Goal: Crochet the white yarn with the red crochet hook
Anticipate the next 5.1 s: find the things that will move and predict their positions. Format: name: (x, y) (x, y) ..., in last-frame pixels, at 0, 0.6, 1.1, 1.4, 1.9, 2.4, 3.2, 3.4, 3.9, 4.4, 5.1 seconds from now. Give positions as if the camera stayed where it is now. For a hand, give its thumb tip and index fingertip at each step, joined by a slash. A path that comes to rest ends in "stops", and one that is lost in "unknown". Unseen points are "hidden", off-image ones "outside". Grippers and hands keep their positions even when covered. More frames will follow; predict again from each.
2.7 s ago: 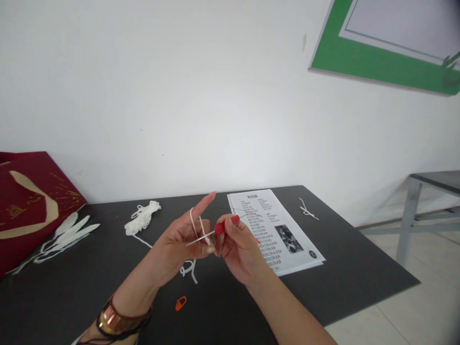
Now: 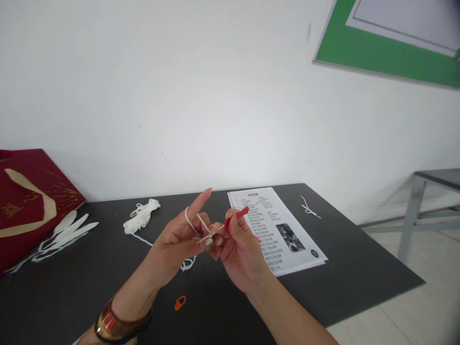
red crochet hook: (234, 218) (235, 216) (237, 217) (237, 216) (238, 216) (243, 215) (253, 216) (254, 221) (240, 241) (224, 253) (244, 236)
white yarn: (207, 236) (208, 234) (209, 233) (209, 233) (209, 235) (210, 235) (207, 233) (206, 233) (202, 231) (199, 215) (202, 220)
left hand: (209, 238)/(206, 191) (209, 236)/(209, 192) (208, 235)/(208, 190) (209, 237)/(211, 194) (205, 240)/(210, 195) (204, 242)/(210, 196) (205, 240)/(210, 195) (206, 238)/(210, 195) (205, 233)/(206, 192) (201, 220)/(197, 185) (206, 221)/(199, 184)
right hand: (234, 215)/(228, 219) (233, 213)/(229, 218) (233, 214)/(230, 219) (234, 214)/(231, 221) (235, 214)/(232, 220) (241, 213)/(236, 219) (246, 215)/(242, 219) (244, 220)/(242, 222) (219, 241)/(215, 235) (219, 253)/(207, 238) (234, 234)/(229, 229)

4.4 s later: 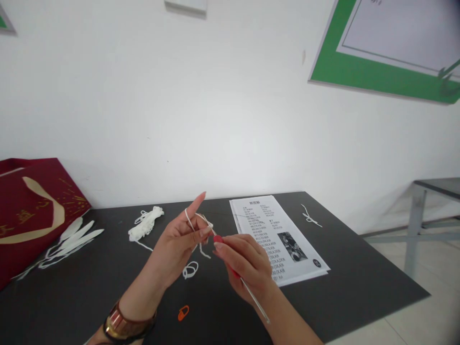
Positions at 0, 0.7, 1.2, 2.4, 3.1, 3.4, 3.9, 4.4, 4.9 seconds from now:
red crochet hook: (230, 260) (249, 243) (253, 221) (254, 223) (249, 223) (242, 223) (238, 224) stops
white yarn: (206, 223) (208, 228) (213, 232) (213, 236) (214, 237) (209, 228) (203, 227) stops
right hand: (225, 260)/(215, 245) (240, 242)/(235, 237) (254, 215)/(251, 221) (255, 216)/(253, 223) (250, 215)/(246, 221) (242, 218)/(238, 220) (240, 218)/(236, 220) (240, 218)/(236, 219) (237, 218)/(232, 220)

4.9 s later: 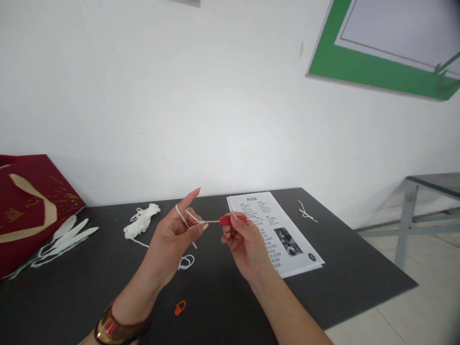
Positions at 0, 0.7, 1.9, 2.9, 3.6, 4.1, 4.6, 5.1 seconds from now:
red crochet hook: (231, 220) (225, 242) (243, 222) (228, 223) (233, 221) (231, 221) (226, 222) (214, 222)
white yarn: (195, 222) (196, 220) (196, 232) (199, 225) (200, 221) stops
left hand: (207, 222)/(197, 191) (205, 223)/(199, 197) (200, 235)/(206, 199) (214, 226)/(195, 191) (213, 228)/(197, 196) (213, 229)/(194, 193) (211, 227)/(197, 194) (210, 225)/(193, 193)
right hand: (232, 214)/(228, 216) (221, 242)/(213, 235) (245, 217)/(241, 221) (230, 218)/(223, 220) (236, 215)/(229, 216) (233, 215)/(227, 217) (228, 216)/(222, 218) (220, 217)/(210, 230)

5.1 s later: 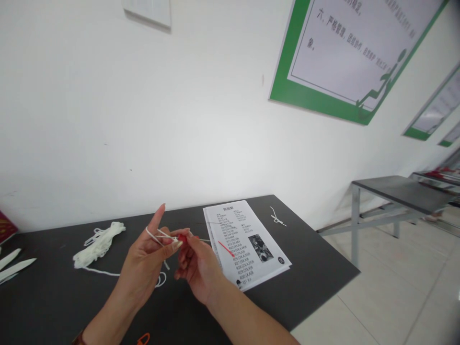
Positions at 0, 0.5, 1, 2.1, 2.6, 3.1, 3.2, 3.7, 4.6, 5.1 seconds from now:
red crochet hook: (184, 237) (157, 237) (146, 234) (133, 230) (139, 234) (141, 236) (140, 236) (135, 235) (129, 232) (130, 232)
white yarn: (165, 238) (136, 227) (123, 225) (109, 221) (118, 224) (121, 226) (119, 225) (116, 225) (109, 225) (110, 223)
thin red-handled needle tool: (225, 248) (222, 230) (205, 236) hidden hidden hidden hidden hidden hidden (140, 237)
pattern sheet with text columns and small dark photo: (244, 241) (244, 241) (244, 241) (244, 241) (244, 241) (241, 245) (243, 244) (265, 214) (259, 238) (258, 244)
pattern sheet with large flower picture: hidden hidden hidden hidden hidden hidden hidden (234, 259) (187, 262) (184, 261)
left hand: (179, 240)/(162, 208) (151, 226)/(129, 202) (136, 223)/(118, 202) (127, 220)/(107, 200) (133, 221)/(114, 200) (135, 225)/(117, 202) (135, 224)/(117, 202) (129, 223)/(108, 202) (122, 222)/(99, 201) (123, 221)/(100, 201)
right hand: (191, 231)/(180, 246) (212, 242)/(219, 235) (208, 235)/(209, 234) unknown

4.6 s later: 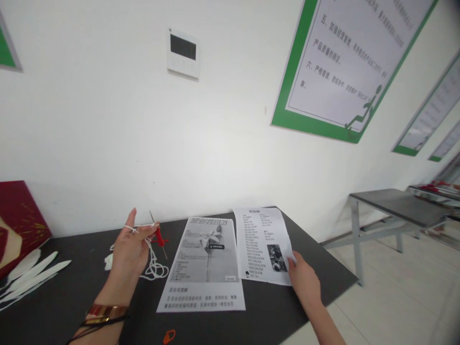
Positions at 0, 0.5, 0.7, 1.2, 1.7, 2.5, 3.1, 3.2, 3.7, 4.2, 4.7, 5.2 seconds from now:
red crochet hook: (159, 236) (159, 236) (160, 236) (156, 235) (160, 237) (167, 239) (172, 241) (173, 241) (188, 245) (197, 239) (203, 238) (204, 236)
white yarn: (144, 229) (145, 228) (145, 228) (141, 228) (144, 229) (154, 228) (159, 229) (160, 229) (175, 232) (180, 232) (183, 233) (185, 237)
pattern sheet with large flower picture: (205, 263) (202, 262) (205, 260) (212, 241) (261, 241) (250, 245) (253, 244) (253, 244) (254, 241) stops
left hand: (155, 227)/(136, 209) (156, 226)/(137, 209) (155, 226)/(137, 209) (153, 226)/(133, 210) (157, 226)/(137, 209) (164, 228)/(148, 210) (170, 229)/(157, 209) (171, 230)/(158, 209) (186, 233)/(175, 212) (191, 234)/(177, 212) (194, 238)/(183, 213) (197, 240)/(187, 215)
right hand: (292, 259)/(290, 254) (232, 303)/(224, 263) (204, 341)/(196, 282) (224, 271)/(212, 254) (276, 284)/(254, 266) (273, 275)/(259, 270) (262, 286)/(256, 267) (261, 285)/(255, 268) (188, 261)/(193, 237) (200, 241)/(198, 244) (209, 240)/(209, 236) (215, 229)/(211, 231)

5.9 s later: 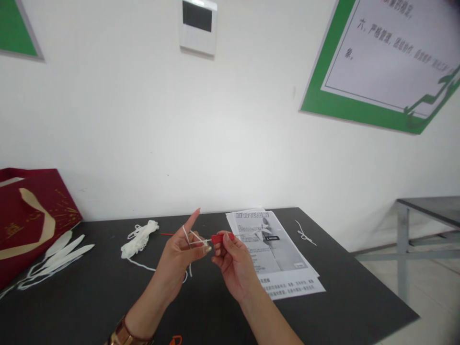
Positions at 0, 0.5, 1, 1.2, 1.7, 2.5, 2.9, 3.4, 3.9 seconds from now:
red crochet hook: (222, 238) (228, 235) (217, 254) (222, 240) (234, 236) (245, 238) (247, 240) (244, 250) (244, 245)
white yarn: (195, 240) (198, 241) (195, 236) (195, 240) (205, 249) (206, 253) (205, 253) (203, 249) (198, 246)
left hand: (210, 244)/(197, 211) (213, 244)/(198, 210) (208, 243)/(199, 215) (209, 245)/(197, 212) (216, 255)/(203, 215) (218, 257)/(204, 218) (217, 256)/(204, 217) (214, 251)/(200, 216) (212, 245)/(196, 214)
right hand: (225, 233)/(221, 233) (232, 228)/(226, 231) (218, 256)/(210, 248) (224, 239)/(220, 237) (241, 227)/(233, 234) (250, 231)/(243, 238) (251, 235)/(244, 241) (245, 249)/(237, 251) (246, 244)/(239, 245)

